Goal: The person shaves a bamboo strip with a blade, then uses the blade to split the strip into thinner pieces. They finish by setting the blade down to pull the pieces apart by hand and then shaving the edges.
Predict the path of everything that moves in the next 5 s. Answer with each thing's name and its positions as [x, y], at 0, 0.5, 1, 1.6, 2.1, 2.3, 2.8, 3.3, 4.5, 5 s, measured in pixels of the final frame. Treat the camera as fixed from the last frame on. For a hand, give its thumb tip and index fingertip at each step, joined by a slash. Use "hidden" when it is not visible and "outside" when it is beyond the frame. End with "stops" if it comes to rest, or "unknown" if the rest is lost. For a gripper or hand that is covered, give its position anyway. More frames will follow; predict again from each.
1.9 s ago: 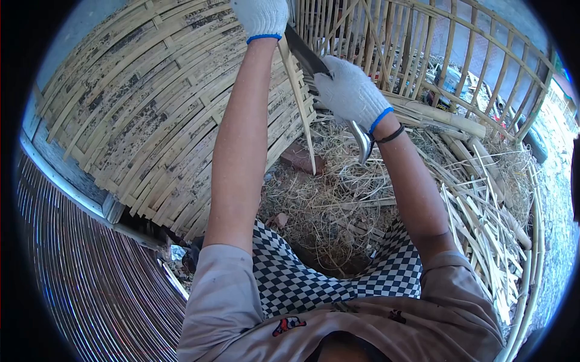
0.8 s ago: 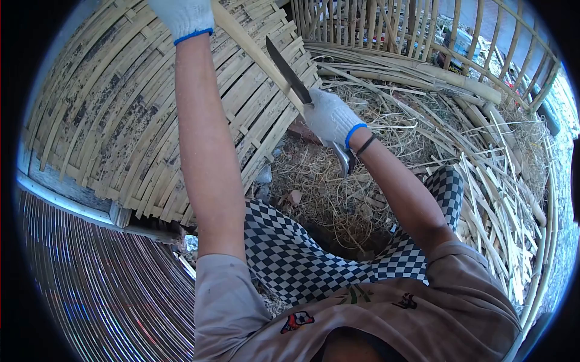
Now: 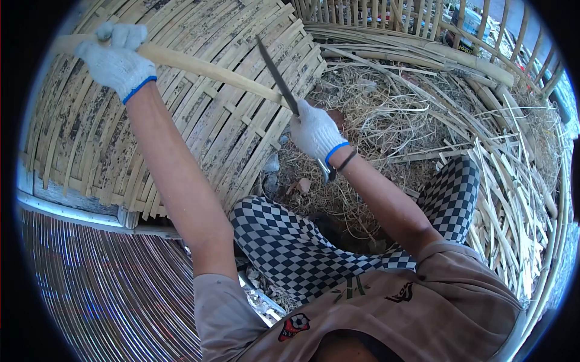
long bamboo strip: [181, 61] [190, 81] [202, 78] [218, 80] [203, 94] [204, 93] [185, 107] [320, 113] [372, 124] [311, 56]
machete with metal handle: [292, 104] [291, 114] [308, 116] [318, 120] [331, 131] [340, 144] [351, 146] [367, 169] stops
left hand: [80, 41]/[110, 33] [71, 71]/[100, 63] [76, 52]/[97, 52] [85, 35]/[104, 43] [70, 76]/[93, 68] [73, 71]/[93, 67] [46, 169]/[66, 136] [154, 152]/[175, 136] [354, 138]/[348, 126] [310, 74]/[294, 60]
right hand: [296, 118]/[299, 115] [294, 135]/[297, 124] [307, 131]/[311, 128] [318, 133]/[320, 132] [334, 147]/[337, 147] [340, 155]/[343, 156] [347, 154]/[359, 142] [426, 98]/[402, 92] [419, 108]/[403, 105] [396, 119]/[386, 117]

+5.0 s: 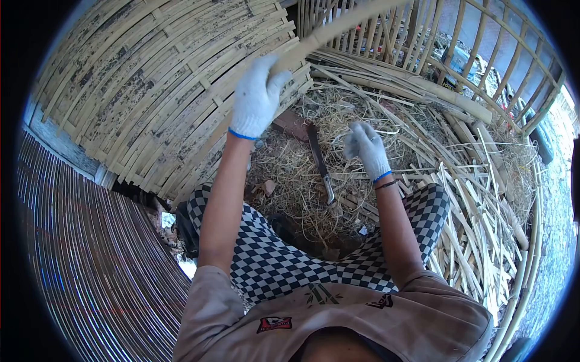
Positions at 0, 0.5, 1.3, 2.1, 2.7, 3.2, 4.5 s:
long bamboo strip: [288, 60] [198, 46] [210, 53] [199, 61] [183, 68] [187, 70] [199, 78]
machete with metal handle: [321, 165] [317, 161] [319, 156] [323, 147] [300, 138] [273, 114] [316, 146]
left hand: [285, 72]/[275, 61] [216, 48]/[217, 49] [227, 56]/[230, 54] [207, 62]/[224, 64] [178, 70]/[206, 79] [179, 70]/[207, 79] [171, 78]/[198, 77]
right hand: [356, 126]/[349, 126] [321, 185]/[332, 178] [321, 175]/[324, 172] [322, 161]/[328, 156] [311, 152]/[313, 157] [287, 125]/[293, 120] [317, 156]/[322, 155]

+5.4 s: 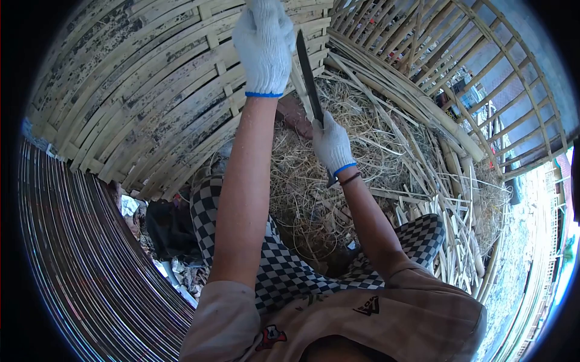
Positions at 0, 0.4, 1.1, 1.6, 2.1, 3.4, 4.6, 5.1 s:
long bamboo strip: [276, 41] [248, 46] [240, 62] [247, 37] [255, 31] [254, 5] [252, 19] [256, 26]
machete with metal handle: [316, 109] [301, 100] [315, 125] [327, 149] [301, 97] [308, 97] [302, 95] [303, 111]
left hand: outside/[279, 23] [225, 5]/[241, 28] [193, 22]/[220, 43] [231, 5]/[250, 17] [260, 2]/[270, 32] outside/[274, 26] outside/[249, 24] outside/[250, 26]
right hand: [316, 123]/[320, 116] [303, 117]/[308, 113] [313, 133]/[316, 133] [323, 157]/[327, 158] [302, 115]/[308, 114] [310, 119]/[317, 115] [307, 120]/[312, 120] [312, 133]/[314, 132]

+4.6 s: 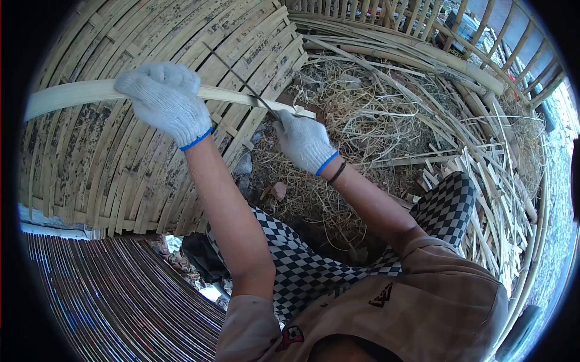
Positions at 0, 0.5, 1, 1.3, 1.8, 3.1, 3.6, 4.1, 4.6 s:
long bamboo strip: [154, 89] [161, 91] [159, 95] [162, 93] [165, 75] [165, 92] [165, 94] [160, 102] [160, 101]
machete with metal handle: [265, 103] [284, 112] [320, 129] [296, 116] [310, 125] [276, 109] [282, 120] [316, 125] [320, 127]
left hand: [119, 75]/[153, 94] [118, 77]/[156, 95] [118, 80]/[154, 100] [114, 84]/[152, 101] [117, 87]/[176, 75] [108, 113]/[169, 101] [105, 116]/[165, 103] [104, 121]/[160, 112] [104, 123]/[160, 109]
right hand: [279, 125]/[285, 122] [300, 130]/[304, 127] [320, 137]/[323, 140] [306, 134]/[311, 133] [312, 141]/[316, 142] [298, 128]/[305, 129] [299, 130]/[306, 129] [318, 136]/[321, 141] [322, 144]/[325, 146]

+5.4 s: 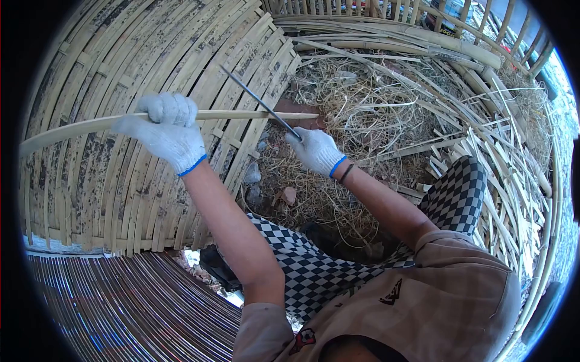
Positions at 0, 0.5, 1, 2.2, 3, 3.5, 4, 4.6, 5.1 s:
long bamboo strip: [150, 117] [161, 126] [158, 129] [166, 130] [125, 187] [175, 198] [223, 128] [252, 135] [271, 130]
machete with metal handle: [283, 124] [321, 134] [329, 129] [325, 136] [337, 153] stops
left hand: [107, 126]/[157, 126] [106, 150]/[152, 138] [105, 154]/[152, 139] [123, 115]/[156, 139] [71, 249]/[93, 215] [76, 208]/[84, 204] [253, 153]/[261, 139] [271, 151]/[283, 159] [290, 146]/[301, 154]
right hand: [289, 136]/[295, 139] [321, 140]/[325, 145] [328, 139]/[334, 142] [318, 144]/[320, 146] [345, 157]/[353, 140] [364, 170]/[361, 154] [344, 196]/[345, 190] [329, 214]/[329, 196] [332, 206]/[335, 203]

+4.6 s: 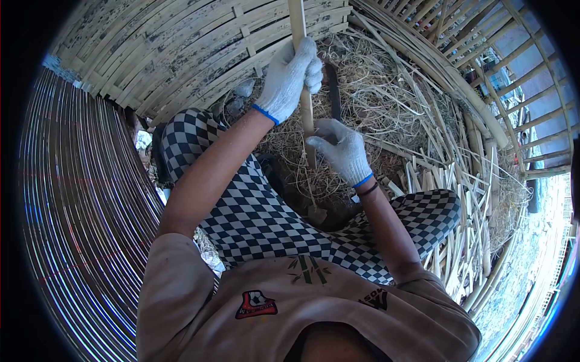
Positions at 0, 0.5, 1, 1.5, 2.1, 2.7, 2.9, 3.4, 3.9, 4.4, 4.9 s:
long bamboo strip: [298, 27] [314, 35] [307, 38] [312, 34] [317, 14] [288, 11] [284, 13] [288, 15] [293, 3] outside outside
left hand: [312, 42]/[314, 57] [325, 53]/[327, 67] [321, 48]/[323, 65] [321, 52]/[315, 72] [327, 69]/[333, 50] [313, 52]/[307, 37] [303, 46]/[298, 32] [307, 43]/[306, 39] [312, 49]/[312, 41] [331, 73]/[337, 54] [328, 70]/[337, 54]
right hand: [311, 141]/[318, 127] [318, 135]/[320, 136] [334, 126]/[335, 130] [331, 135]/[345, 116] [317, 132]/[315, 144] [320, 131]/[319, 132] [316, 134]/[313, 141] [319, 133]/[309, 145] [318, 135]/[308, 150] [319, 139]/[310, 161] [316, 138]/[308, 160]

